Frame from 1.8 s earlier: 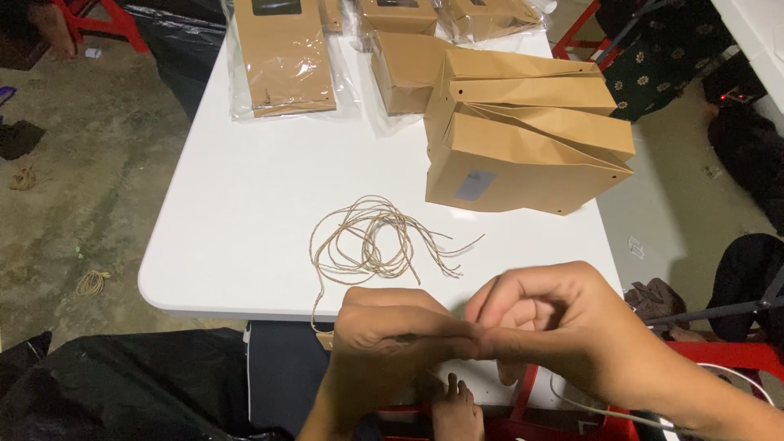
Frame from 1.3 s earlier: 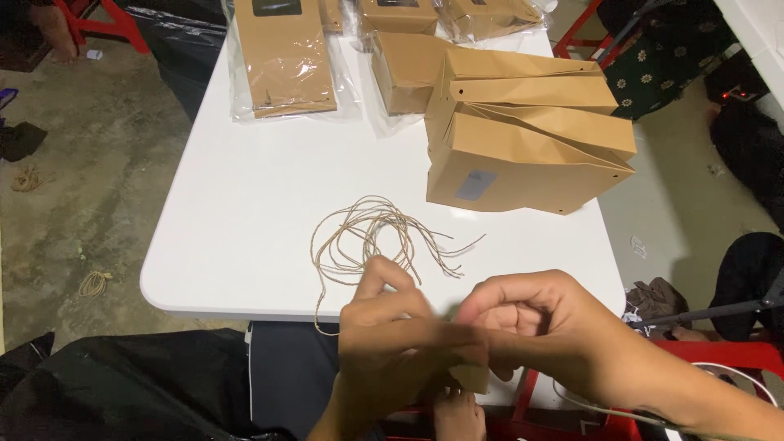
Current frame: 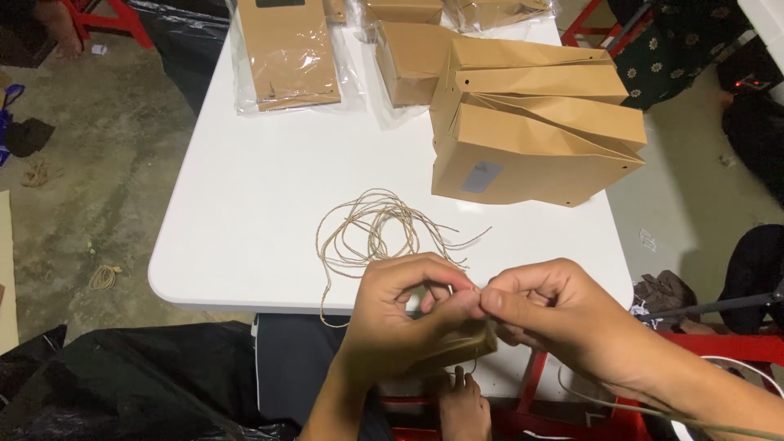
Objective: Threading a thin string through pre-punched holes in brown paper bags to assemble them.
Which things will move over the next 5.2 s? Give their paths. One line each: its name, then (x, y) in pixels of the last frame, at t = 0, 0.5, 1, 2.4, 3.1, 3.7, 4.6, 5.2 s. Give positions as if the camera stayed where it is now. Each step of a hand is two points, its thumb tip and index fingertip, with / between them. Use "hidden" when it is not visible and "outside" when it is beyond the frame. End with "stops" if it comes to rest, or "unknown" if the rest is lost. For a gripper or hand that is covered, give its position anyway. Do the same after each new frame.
brown paper bag with window: (451, 349) (459, 346) (447, 361) (472, 359) (463, 354) (458, 366) (453, 395) (467, 397)
thin twine string: (478, 294) (474, 284) (459, 315) (478, 336) (475, 308) (466, 347) (476, 360) (479, 342)
left hand: (476, 308)/(473, 303) (463, 293)/(467, 288) (431, 281)/(445, 280) (471, 322)/(465, 232) (461, 309)/(470, 273) (462, 335)/(478, 278) (467, 343)/(497, 286) (465, 327)/(499, 287)
right hand: (488, 301)/(484, 327) (492, 296)/(478, 309) (465, 347)/(447, 334) (507, 336)/(484, 322) (510, 330)/(488, 308) (478, 392)/(466, 355) (481, 382)/(469, 362) (498, 353)/(497, 350)

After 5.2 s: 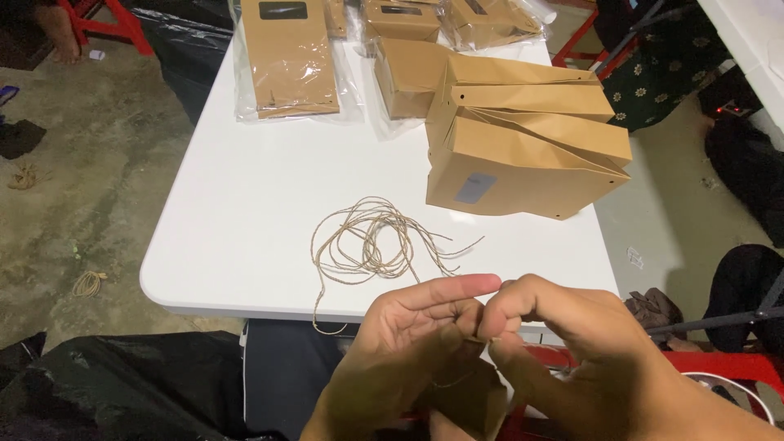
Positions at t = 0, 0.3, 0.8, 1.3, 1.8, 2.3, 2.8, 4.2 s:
brown paper bag with window: (466, 394) (461, 381) (448, 352) (518, 384) (501, 395) (464, 410) (493, 393) (459, 361)
thin twine string: (478, 341) (473, 318) (472, 297) (503, 331) (570, 287) (629, 247) (743, 244) (502, 280)
left hand: (465, 326)/(497, 288) (442, 314)/(463, 260) (436, 298)/(447, 253) (504, 396)/(517, 386) (462, 355)/(499, 344) (483, 372)/(489, 405) (480, 379)/(476, 435) (383, 272)/(385, 248)
right hand: (496, 351)/(496, 348) (483, 350)/(471, 318) (498, 314)/(486, 311) (511, 333)/(509, 339) (622, 254)/(599, 256) (639, 262)/(600, 272) (721, 253)/(698, 266) (557, 293)/(542, 301)

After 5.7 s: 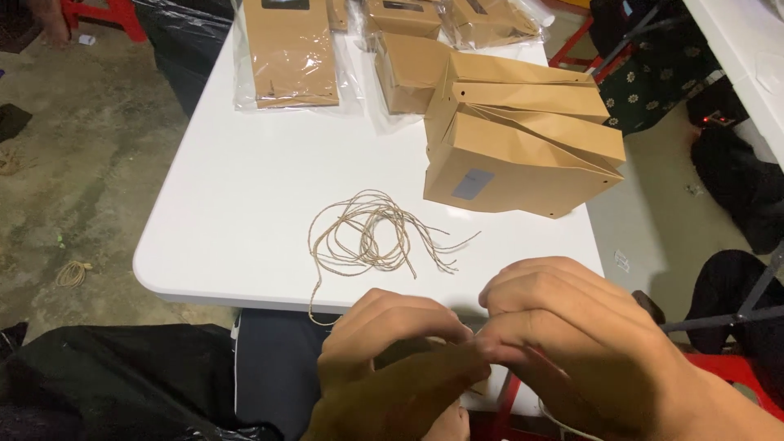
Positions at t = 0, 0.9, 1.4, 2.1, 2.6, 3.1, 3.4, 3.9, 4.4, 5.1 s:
brown paper bag with window: (416, 361) hidden hidden hidden (409, 394) (460, 396) (453, 400) (450, 388) (458, 386) (332, 382)
thin twine string: (475, 341) (479, 347) (471, 345) (475, 349) (472, 346) (481, 337) (492, 353) (496, 334) (551, 333) (461, 264)
left hand: (487, 352)/(489, 366) (484, 355)/(470, 346) (460, 357)/(444, 350) (465, 370)/(457, 360) (448, 353)/(440, 349) (457, 348)/(453, 339) (467, 350)/(458, 350) (462, 356)/(462, 313) (496, 415)/(504, 390) (327, 296)/(386, 256)
right hand: (478, 354)/(487, 348) (488, 360)/(488, 352) (491, 354)/(497, 357) (484, 356)/(490, 365) (484, 378)/(471, 361) (472, 358)/(472, 333) (484, 376)/(487, 356) (484, 356)/(484, 332) (611, 298)/(634, 290) (575, 243)/(551, 234)

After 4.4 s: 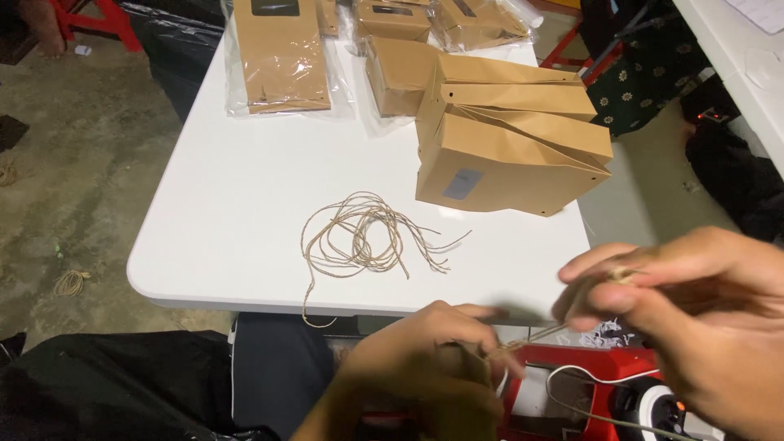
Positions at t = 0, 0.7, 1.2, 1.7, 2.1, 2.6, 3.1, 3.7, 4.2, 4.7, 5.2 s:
brown paper bag with window: (453, 386) (326, 380) (380, 395) (451, 350) (436, 349) (437, 362) (413, 343) (448, 354) (435, 356) (436, 351) (433, 363)
thin twine string: (545, 332) (457, 264) (511, 274) (486, 268) (475, 256) (460, 280) (465, 264) (467, 278) (456, 291) (448, 287) (450, 302)
left hand: (490, 414)/(499, 389) (323, 295)/(381, 255) (414, 334)/(417, 361) (393, 250)/(413, 238) (366, 262)/(357, 238) (376, 278)/(361, 256) (348, 254)/(340, 230) (381, 273)/(363, 250) (373, 300)/(363, 275) (377, 295)/(376, 276) (381, 292)/(370, 266)
right hand: (604, 298)/(627, 289) (569, 243)/(545, 235) (597, 201)/(580, 206) (563, 299)/(558, 291) (519, 301)/(511, 290) (488, 280)/(486, 269) (554, 275)/(539, 285) (498, 278)/(501, 270) (509, 304)/(493, 278) (494, 318)/(478, 282) (479, 303)/(476, 286)

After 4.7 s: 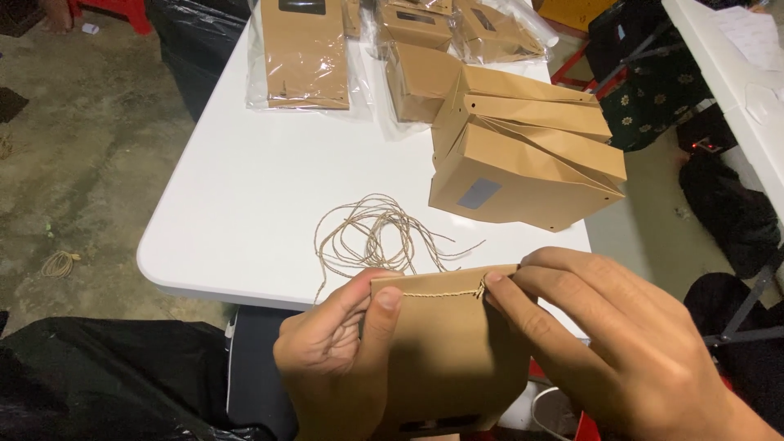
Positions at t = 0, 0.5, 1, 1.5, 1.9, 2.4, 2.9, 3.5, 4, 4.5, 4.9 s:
brown paper bag with window: (451, 355) (446, 367) (449, 353) (448, 303) (465, 300) (454, 301) (455, 305) stops
thin twine string: (466, 293) (465, 307) (464, 279) (476, 221) (500, 210) (491, 220) (490, 226) (486, 230) stops
left hand: (392, 297)/(390, 278) (396, 294)/(384, 269) (385, 267)/(390, 249) (395, 227)/(387, 195) (491, 229)/(497, 207) (488, 215)/(479, 212) (482, 219)/(473, 219) (477, 225)/(472, 223) (491, 236)/(475, 228) (478, 234)/(472, 230) (475, 229)/(479, 229)
right hand: (510, 325)/(497, 289) (493, 310)/(492, 292) (501, 298)/(502, 292) (512, 236)/(506, 227) (502, 220)/(499, 207) (497, 230)/(487, 221) (496, 236)/(498, 219) (498, 241)/(497, 230) (496, 239)/(497, 234) stops

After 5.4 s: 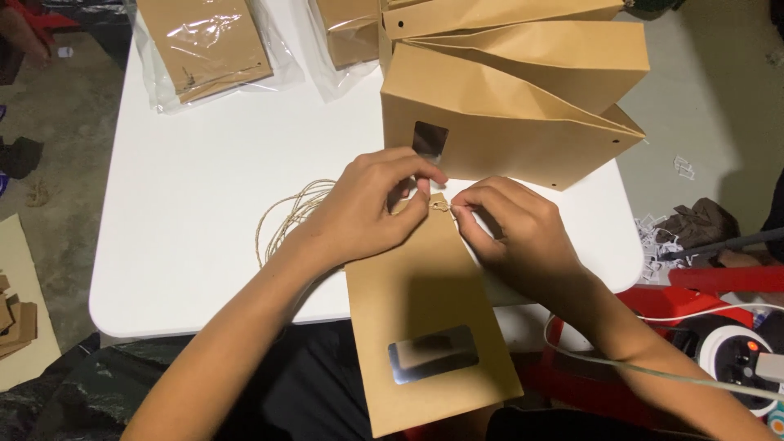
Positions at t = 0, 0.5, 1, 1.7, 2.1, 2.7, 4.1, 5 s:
brown paper bag with window: (424, 312) (408, 325) (338, 424) outside hidden hidden hidden hidden
thin twine string: (441, 206) (444, 216) (376, 344) outside hidden hidden hidden hidden
brown paper bag with window: (500, 123) (500, 123) (500, 123) (500, 123) (500, 123) (474, 100) (341, 325) (408, 317)
left hand: (417, 199)/(436, 186) (429, 235)/(446, 187) (354, 366)/(382, 304) outside (366, 418)/outside (470, 345)/(481, 250) (193, 319)/(224, 324) (247, 294)/(287, 279)
right hand: (462, 216)/(460, 210) (465, 215)/(464, 206) (487, 221)/(482, 193) (454, 203)/(454, 202) (463, 202)/(471, 171) (523, 184)/(500, 100) (490, 241)/(462, 216) (444, 246)/(436, 237)

